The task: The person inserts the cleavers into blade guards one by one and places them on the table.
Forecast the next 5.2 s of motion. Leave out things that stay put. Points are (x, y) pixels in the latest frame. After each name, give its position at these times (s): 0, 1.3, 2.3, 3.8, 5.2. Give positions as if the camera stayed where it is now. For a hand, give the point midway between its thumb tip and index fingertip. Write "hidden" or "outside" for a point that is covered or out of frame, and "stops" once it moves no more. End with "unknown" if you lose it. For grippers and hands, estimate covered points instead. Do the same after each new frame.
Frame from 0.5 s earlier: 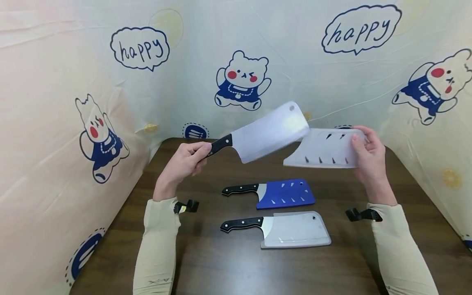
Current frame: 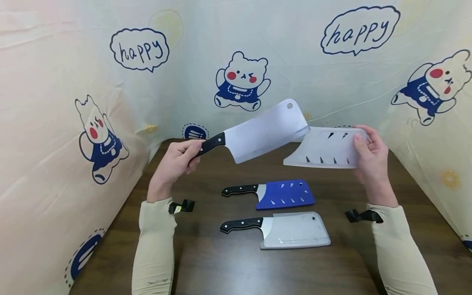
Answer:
steel cleaver with black handle: (251, 137) (251, 136) (263, 164) (274, 170) (260, 162)
translucent white blade guard: (330, 147) (330, 147) (340, 154) (293, 169) (273, 164)
left hand: (198, 147) (197, 147) (214, 164) (237, 166) (216, 149)
right hand: (349, 130) (351, 129) (361, 129) (307, 149) (287, 161)

